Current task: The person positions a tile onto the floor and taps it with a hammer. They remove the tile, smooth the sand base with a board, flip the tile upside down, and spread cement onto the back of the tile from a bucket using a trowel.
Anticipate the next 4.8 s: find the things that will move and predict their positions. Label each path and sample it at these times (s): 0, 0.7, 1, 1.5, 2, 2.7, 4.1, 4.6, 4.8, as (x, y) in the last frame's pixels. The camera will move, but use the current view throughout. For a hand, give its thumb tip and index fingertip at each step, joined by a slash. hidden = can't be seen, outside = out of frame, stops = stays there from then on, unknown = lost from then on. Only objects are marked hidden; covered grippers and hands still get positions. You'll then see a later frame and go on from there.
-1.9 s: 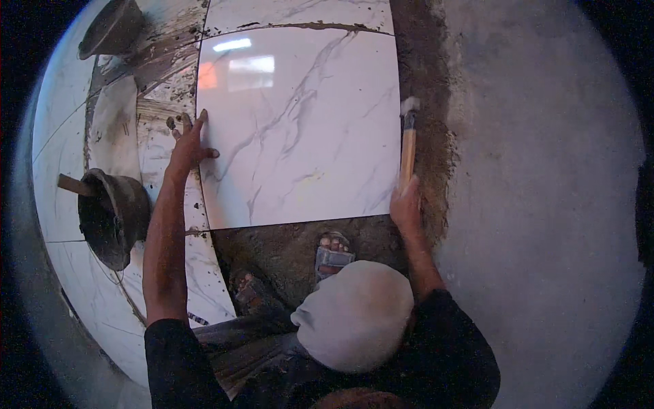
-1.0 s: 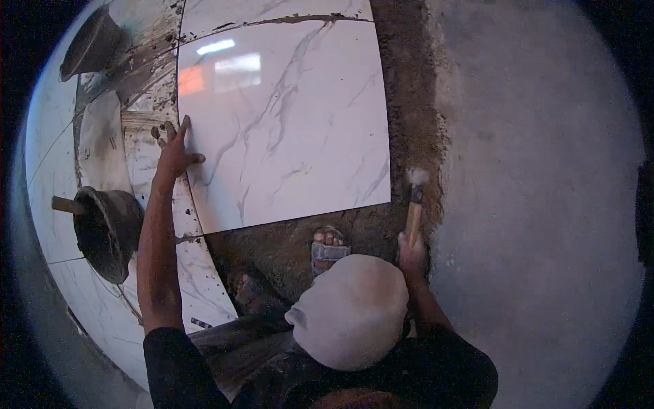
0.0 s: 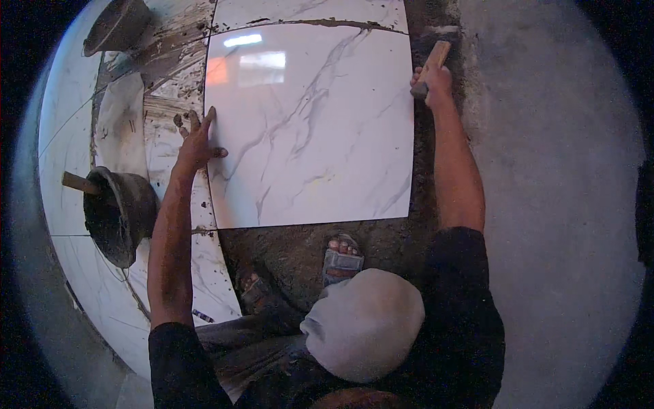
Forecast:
white marble-patterned tile with brown back: (310, 123) (310, 123) (310, 123) (310, 123) (310, 123) (310, 123) (297, 125) stops
wooden-handled hammer: (433, 61) (419, 43) (423, 82) (420, 191) (423, 262) (422, 243) hidden hidden hidden
left hand: (221, 153)/(211, 105) (220, 155)/(209, 105) (219, 154)/(211, 105) (218, 152)/(208, 105) (218, 150)/(208, 106) (221, 146)/(211, 107) (235, 219)/(235, 222) stops
right hand: (428, 55)/(426, 62) (414, 38)/(411, 46) (413, 79)/(413, 87) (412, 202)/(412, 202) (412, 277)/(419, 271) (391, 305)/(397, 298) (405, 205)/(410, 199) stops

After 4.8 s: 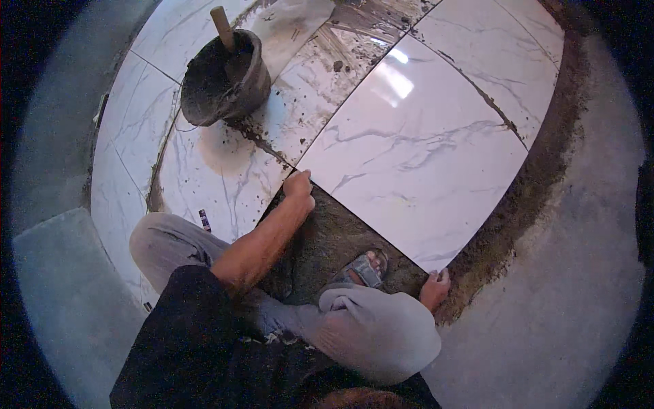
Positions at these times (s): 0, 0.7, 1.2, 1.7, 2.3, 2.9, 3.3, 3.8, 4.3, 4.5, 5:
white marble-patterned tile with brown back: (414, 148) (389, 187) stops
flat wooden smoothing board: hidden hidden (350, 337) (357, 331) (357, 309) (326, 218) (326, 220) (332, 238) (331, 252) (338, 250) (356, 263)
left hand: (309, 168)/(307, 170) (295, 114)/(286, 101) (295, 134)/(304, 103) (300, 142)/(307, 118) (284, 315)/(286, 300) (341, 357)/(341, 343) (340, 367)/(344, 348) (337, 355)/(341, 339) stops
right hand: (436, 269)/(444, 267) (403, 321)/(407, 318) (360, 341)/(370, 340) (346, 342)/(358, 335) (366, 318)/(375, 311) (328, 211)/(341, 213) (327, 210)/(343, 210) (334, 222)/(349, 224) (339, 235)/(352, 236) (343, 238)/(357, 242) (362, 250)/(374, 255)

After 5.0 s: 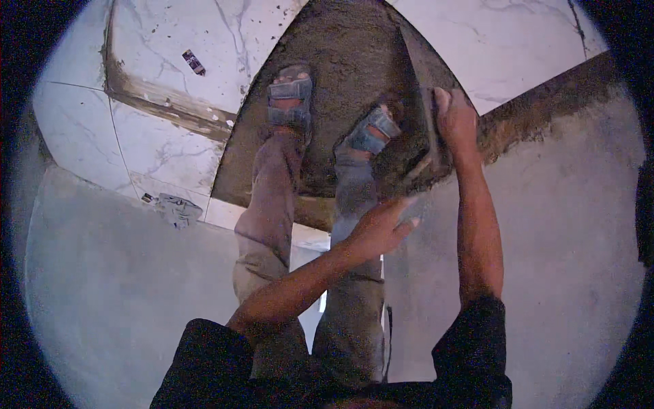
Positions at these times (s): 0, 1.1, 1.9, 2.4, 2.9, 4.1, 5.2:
flat wooden smoothing board: (425, 100) (399, 55) (403, 70) (432, 142) (456, 136) (475, 165) (504, 153)
left hand: (414, 219)/(411, 195) (409, 218)/(406, 194) (405, 217)/(403, 193) (405, 216)/(403, 191) (400, 216)/(399, 191) (405, 217)/(401, 195) (409, 218)/(406, 195)
right hand: (438, 88)/(447, 94) (401, 35)/(409, 37) (416, 54)/(418, 52) (449, 140)/(449, 138) (471, 140)/(470, 137) (488, 159)/(490, 158) (509, 136)/(511, 134)

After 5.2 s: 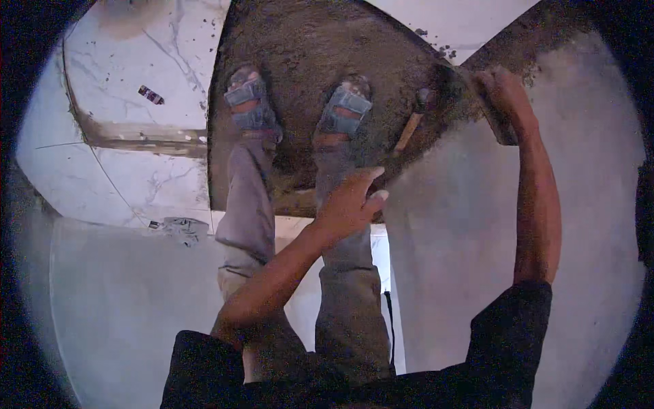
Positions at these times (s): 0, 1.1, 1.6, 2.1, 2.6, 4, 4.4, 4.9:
white marble-patterned tile with brown back: (460, 20) (460, 20) (460, 20) (460, 20) (460, 20) outside outside outside
flat wooden smoothing board: (488, 100) (448, 51) outside (338, 13) (335, 20) hidden hidden hidden
left hand: (387, 194)/(381, 169) (390, 185)/(383, 158) (392, 178)/(384, 150) (390, 172)/(382, 145) (389, 179)/(381, 150) outside outside outside
right hand: (488, 80)/(492, 78) (438, 17)/(449, 22) outside outside outside (472, 67)/(480, 63) (420, 25)/(432, 12) (460, 83)/(469, 80)

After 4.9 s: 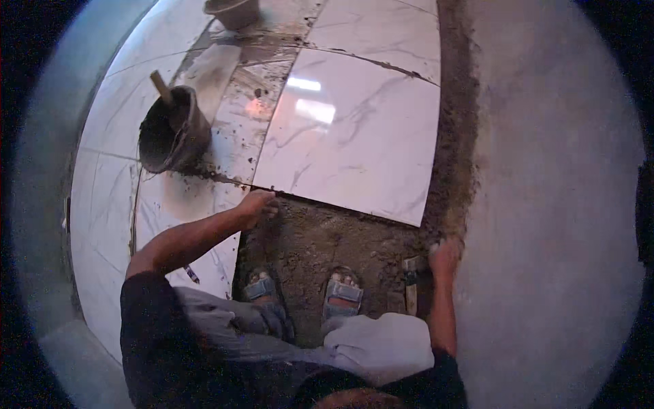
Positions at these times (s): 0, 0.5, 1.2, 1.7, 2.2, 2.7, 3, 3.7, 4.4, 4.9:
white marble-patterned tile with brown back: (353, 133) (353, 133) (374, 138) (360, 131) (363, 130) (352, 132) (364, 125) (388, 39) (405, 32) (364, 132)
left hand: (279, 191)/(280, 192) (280, 181)/(282, 185) (273, 178)/(276, 183) (258, 177)/(268, 185) (260, 181)/(270, 188) (250, 185)/(260, 187) (242, 166)/(256, 166) (249, 22)/(252, 14) outside (273, 41)/(271, 52)
right hand: (436, 240)/(444, 233) (423, 213)/(433, 206) (429, 200)/(433, 204) (434, 194)/(434, 203) (439, 197)/(433, 202) (435, 195)/(428, 198) (454, 186)/(448, 191) (496, 93)/(505, 86) (528, 86)/(530, 76) (470, 100)/(471, 103)

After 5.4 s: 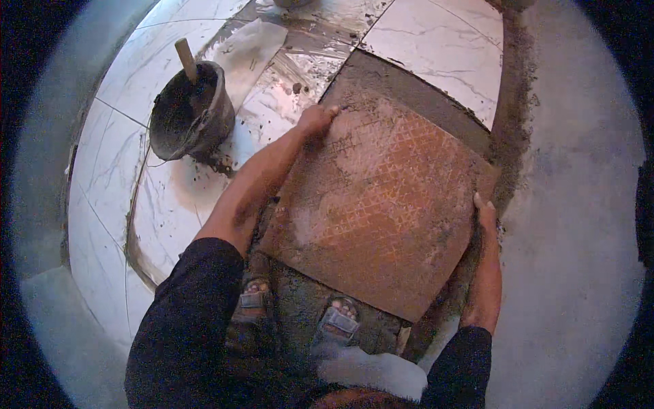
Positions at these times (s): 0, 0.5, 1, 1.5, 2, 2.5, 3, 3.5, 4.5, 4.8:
white marble-patterned tile with brown back: (378, 199) (371, 205) (366, 205) (345, 215) stops
black cement bucket: (191, 112) (191, 112) (191, 112) (203, 135) (205, 179) (229, 142) (227, 143) (220, 148) (222, 144) (223, 141)
wooden-handled trowel: (192, 77) (192, 77) (192, 77) (192, 77) (244, 198) (258, 117) (240, 178) (246, 164) (255, 156) (257, 152)
left hand: (334, 106)/(320, 116) (332, 131)/(322, 125) (150, 174)/(161, 172) (147, 136)/(162, 130) (145, 170)/(159, 162) (176, 109)/(191, 116) (178, 98)/(188, 110) (179, 101)/(189, 110) (180, 97)/(189, 110) (179, 93)/(189, 104)
right hand: (472, 189)/(473, 192) (464, 200)/(472, 205) (445, 233)/(448, 222) (296, 130)/(282, 95) (267, 201)/(264, 187) (272, 139)/(259, 118) (248, 193)/(247, 173) (267, 185)/(259, 163) (274, 170)/(268, 158) (271, 170)/(267, 157)

